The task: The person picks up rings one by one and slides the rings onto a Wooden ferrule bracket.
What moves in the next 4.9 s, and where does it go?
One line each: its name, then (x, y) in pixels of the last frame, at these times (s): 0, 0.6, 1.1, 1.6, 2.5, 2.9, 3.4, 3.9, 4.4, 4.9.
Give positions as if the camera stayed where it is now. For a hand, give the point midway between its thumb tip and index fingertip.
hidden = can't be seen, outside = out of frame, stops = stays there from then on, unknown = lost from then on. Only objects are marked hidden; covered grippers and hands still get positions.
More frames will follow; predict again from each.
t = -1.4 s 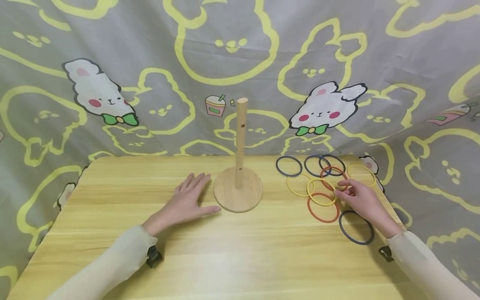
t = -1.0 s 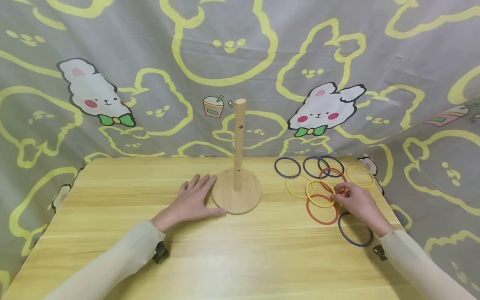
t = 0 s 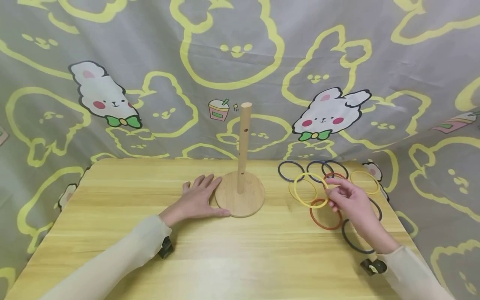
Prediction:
yellow plastic ring: (311, 190) (289, 172) (272, 136) (249, 119) (243, 160) (242, 179) (240, 193) stops
right hand: (327, 188) (308, 168) (294, 131) (270, 116) (259, 160) (257, 178) (252, 188) (254, 190) (268, 182) (284, 180)

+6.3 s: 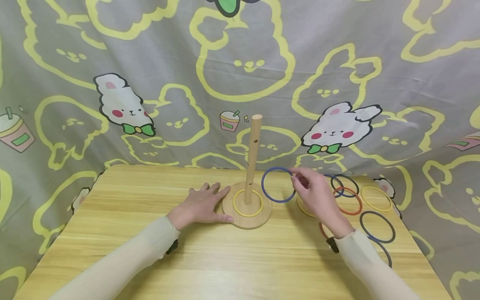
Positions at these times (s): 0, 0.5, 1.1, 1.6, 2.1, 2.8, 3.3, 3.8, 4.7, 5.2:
blue plastic ring: (279, 185) (281, 165) (274, 136) (260, 134) (256, 157) (250, 185) (247, 199) stops
right hand: (292, 175) (295, 157) (293, 131) (280, 130) (271, 153) (264, 182) (260, 193) (261, 198) (294, 203) (305, 212)

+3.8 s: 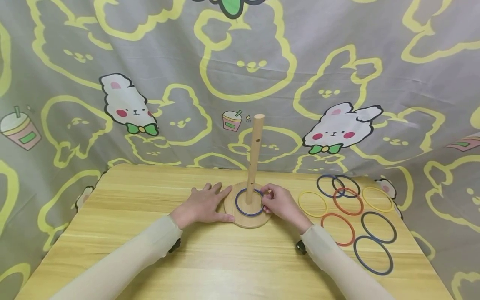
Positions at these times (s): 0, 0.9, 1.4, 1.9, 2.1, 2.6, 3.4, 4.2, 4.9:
yellow plastic ring: (313, 204) (313, 204) (312, 204) (304, 201) (297, 200) (285, 207) (269, 195) (259, 146) (258, 139)
right hand: (263, 198) (295, 203) (306, 212) (301, 208) (298, 203) (295, 199) (285, 186) (282, 140) (278, 134)

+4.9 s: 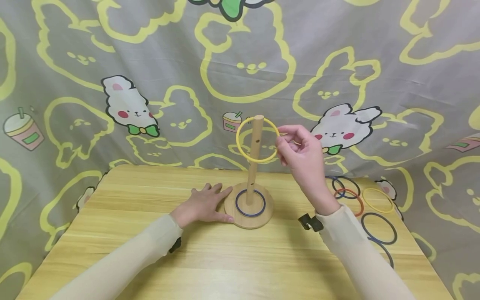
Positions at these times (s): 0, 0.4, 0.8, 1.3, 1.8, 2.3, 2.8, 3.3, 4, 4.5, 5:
yellow plastic ring: (258, 139) (257, 153) (254, 169) (250, 189) (250, 199) (251, 203) stops
red plastic ring: (339, 231) (339, 231) (339, 231) (339, 231) (339, 231) (339, 231) (339, 231) (338, 230) (338, 230) (328, 225) (305, 224)
right hand: (278, 135) (275, 150) (271, 168) (265, 186) (265, 195) (266, 200) (284, 199) (311, 212) (327, 236) (323, 233) (315, 217)

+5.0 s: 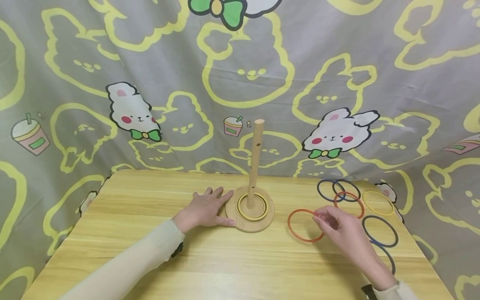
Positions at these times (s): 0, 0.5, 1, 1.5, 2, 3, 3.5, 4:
red plastic ring: (306, 226) (291, 212) (278, 184) (270, 156) (262, 138) (256, 170) (254, 189) (252, 200)
right hand: (316, 220) (304, 202) (295, 174) (289, 148) (283, 133) (271, 165) (268, 184) (265, 195)

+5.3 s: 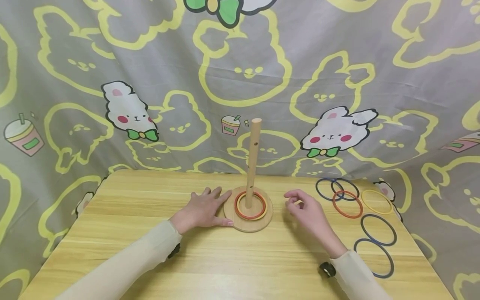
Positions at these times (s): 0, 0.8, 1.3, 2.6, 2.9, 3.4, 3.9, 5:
blue plastic ring: (373, 257) (373, 257) hidden (330, 232) (309, 231) (284, 214) (270, 183) (261, 139)
right hand: (288, 201) (342, 236) (352, 256) (336, 236) (323, 226) (299, 205) (288, 175) (281, 135)

